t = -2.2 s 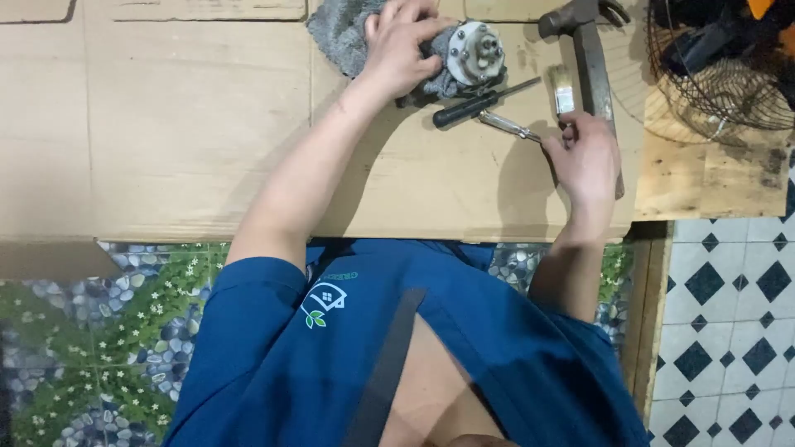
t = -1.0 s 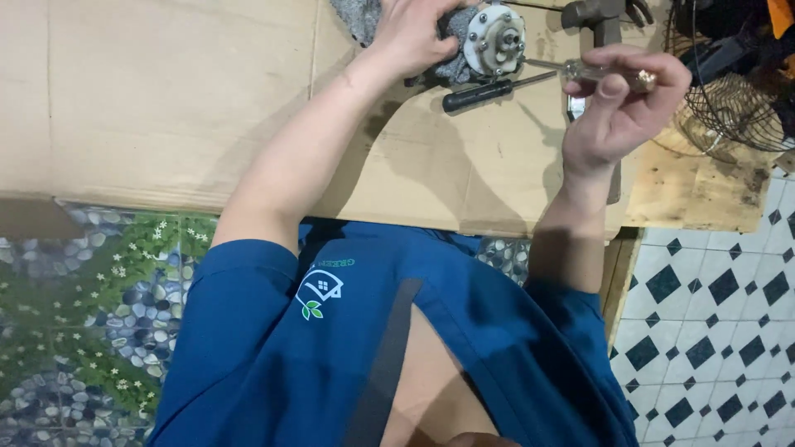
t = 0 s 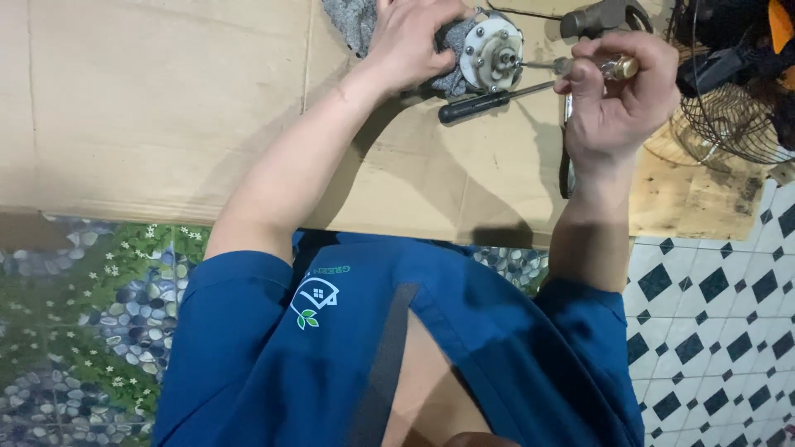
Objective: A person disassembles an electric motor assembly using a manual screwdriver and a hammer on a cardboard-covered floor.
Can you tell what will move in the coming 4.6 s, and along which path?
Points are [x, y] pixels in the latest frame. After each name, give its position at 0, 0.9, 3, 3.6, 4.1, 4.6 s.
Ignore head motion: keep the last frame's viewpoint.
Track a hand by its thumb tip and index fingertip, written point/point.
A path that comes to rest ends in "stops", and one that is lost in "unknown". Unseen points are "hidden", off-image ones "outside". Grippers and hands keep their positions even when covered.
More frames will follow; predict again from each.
small clear-handled screwdriver: [578, 67] [570, 47] [538, 27] [532, 52] hidden hidden
gray cloth rag: [355, 24] [358, 12] [362, 1] [365, 14] stops
right hand: [581, 61]/[610, 39] [582, 52]/[567, 34] [554, 38]/[562, 23] [545, 56]/[555, 49] unknown

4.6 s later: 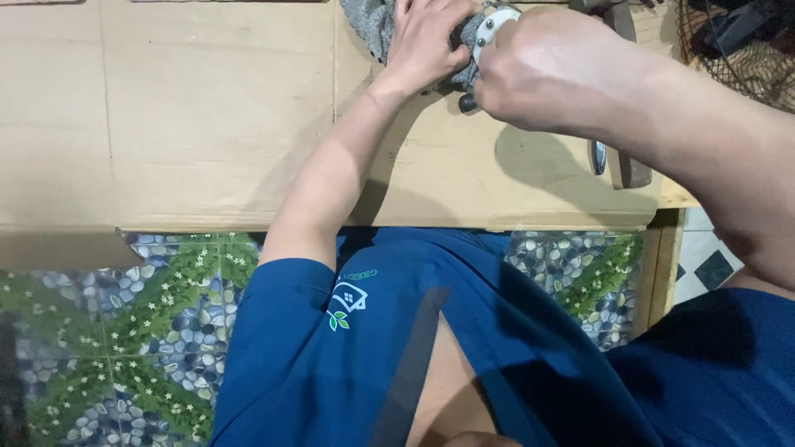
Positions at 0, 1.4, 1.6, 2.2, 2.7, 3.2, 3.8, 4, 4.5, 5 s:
small clear-handled screwdriver: hidden hidden [551, 64] [548, 77] [551, 76] [551, 63] [551, 47] [551, 39] [528, 11] hidden
left hand: [462, 47]/[476, 9] [457, 42]/[463, 8] [458, 39]/[461, 10] [460, 41]/[458, 15] [466, 40]/[452, 20] [463, 42]/[451, 28] [463, 38]/[451, 27] [462, 36]/[458, 10] [466, 45]/outside [465, 45]/[484, 3]
right hand: [513, 62]/[518, 72] [525, 23]/[537, 39] [571, 53]/[575, 49] [562, 73]/[590, 83] [567, 72]/[584, 89] [551, 48]/[567, 55] [543, 52]/[558, 70] [567, 41]/[580, 38] outside/[572, 1] unknown

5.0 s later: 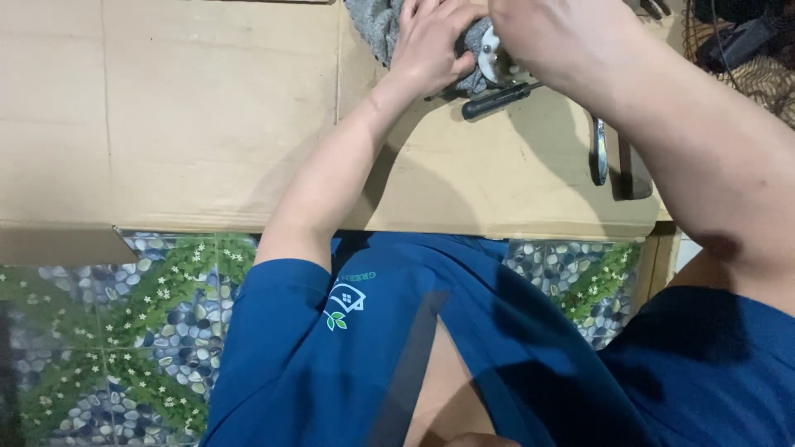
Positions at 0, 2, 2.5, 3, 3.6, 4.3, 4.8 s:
black-handled screwdriver: [514, 94] [514, 94] [514, 94] [514, 94] [527, 105] [565, 100] [594, 84]
electric motor with white end cap: [498, 55] [492, 56] [498, 56] [504, 56] [485, 67] [486, 63] [492, 62]
gray cloth rag: [376, 26] [379, 29] [378, 30] [374, 34] [366, 40] [362, 41] [367, 44]
left hand: [466, 54]/[486, 12] [470, 48]/[490, 4] [475, 48]/[483, 1] [467, 56]/[481, 13] [449, 67]/[462, 28] [450, 65]/[462, 26] [457, 62]/[472, 23]

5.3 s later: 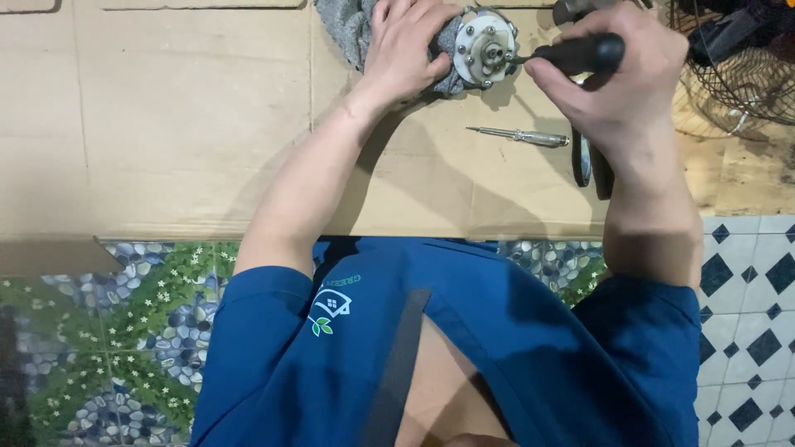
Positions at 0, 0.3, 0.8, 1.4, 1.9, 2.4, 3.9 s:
black-handled screwdriver: [558, 57] [563, 54] [541, 75] [578, 51] [594, 32] [565, 62] [598, 67]
electric motor with white end cap: [482, 50] [483, 51] [484, 51] [490, 29] [490, 34] [486, 36] [491, 44]
gray cloth rag: [348, 30] [348, 31] [349, 28] [345, 19] [343, 23] [348, 17] [360, 11]
left hand: [443, 54]/[458, 9] [445, 54]/[459, 11] [446, 54]/[461, 10] [448, 49]/[458, 2] [443, 38]/[440, 10] [445, 45]/outside [450, 36]/outside
right hand: [533, 57]/[570, 35] [540, 55]/[579, 34] [523, 84]/[553, 63] [542, 35]/[563, 34] [571, 36]/[587, 29] [547, 55]/[561, 60] [588, 56]/[597, 59]

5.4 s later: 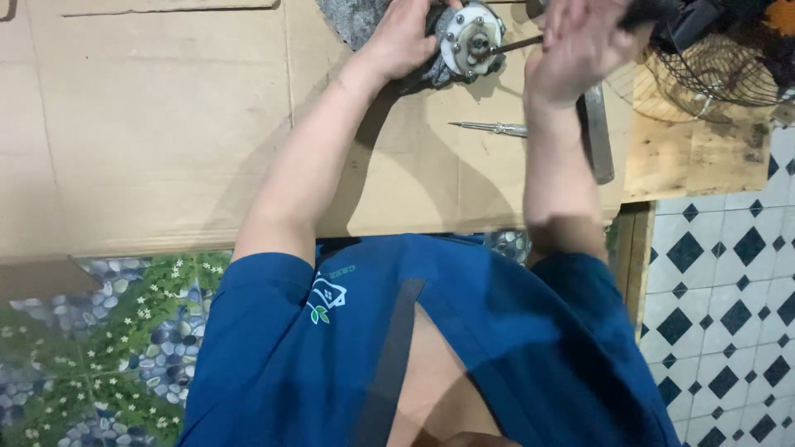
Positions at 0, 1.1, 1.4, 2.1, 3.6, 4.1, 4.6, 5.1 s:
black-handled screwdriver: [565, 35] outside outside [540, 21] [535, 49] [520, 59] [512, 60] [549, 50]
electric motor with white end cap: [468, 41] [472, 41] [474, 42] [470, 33] [475, 23] [473, 28] [473, 33] [481, 23]
gray cloth rag: [358, 22] outside outside outside [365, 4] [363, 5] [365, 10] [371, 5]
left hand: [433, 37]/[454, 6] [433, 39]/outside [429, 44]/outside [428, 36]/outside [435, 28]/outside [434, 32]/outside stops
right hand: [634, 11]/[579, 36] outside outside outside [572, 29]/[592, 6] [528, 35]/[549, 33] [503, 45]/[528, 38] [585, 43]/[578, 29]

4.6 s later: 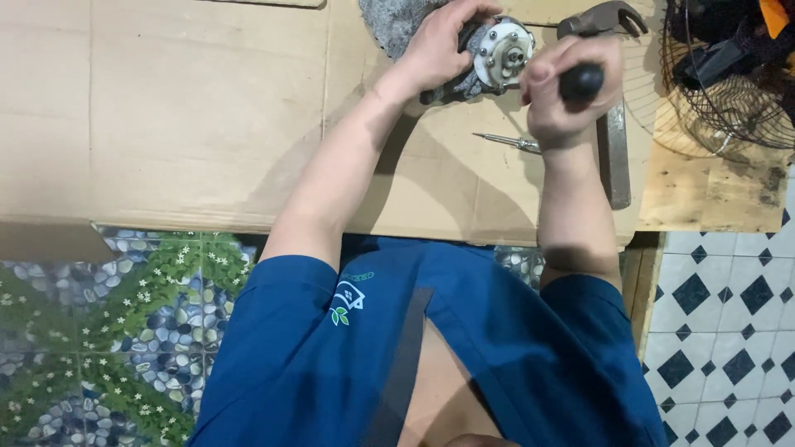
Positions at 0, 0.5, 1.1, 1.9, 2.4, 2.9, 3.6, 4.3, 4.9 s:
black-handled screwdriver: [547, 84] [582, 78] [584, 71] [525, 13] [493, 30] [517, 31] [557, 31] [535, 60] [536, 64]
electric motor with white end cap: [501, 55] [508, 46] [507, 48] [499, 52] [492, 76] [503, 58] stops
left hand: [463, 53]/[496, 9] [468, 45]/[497, 5] [467, 42]/[487, 5] [464, 50]/[495, 10] [472, 48]/[479, 22] [462, 55]/[495, 13] stops
right hand: [540, 69]/[564, 65] [619, 74]/[612, 61] [594, 40]/[588, 50] outside [462, 47]/[469, 44] unknown

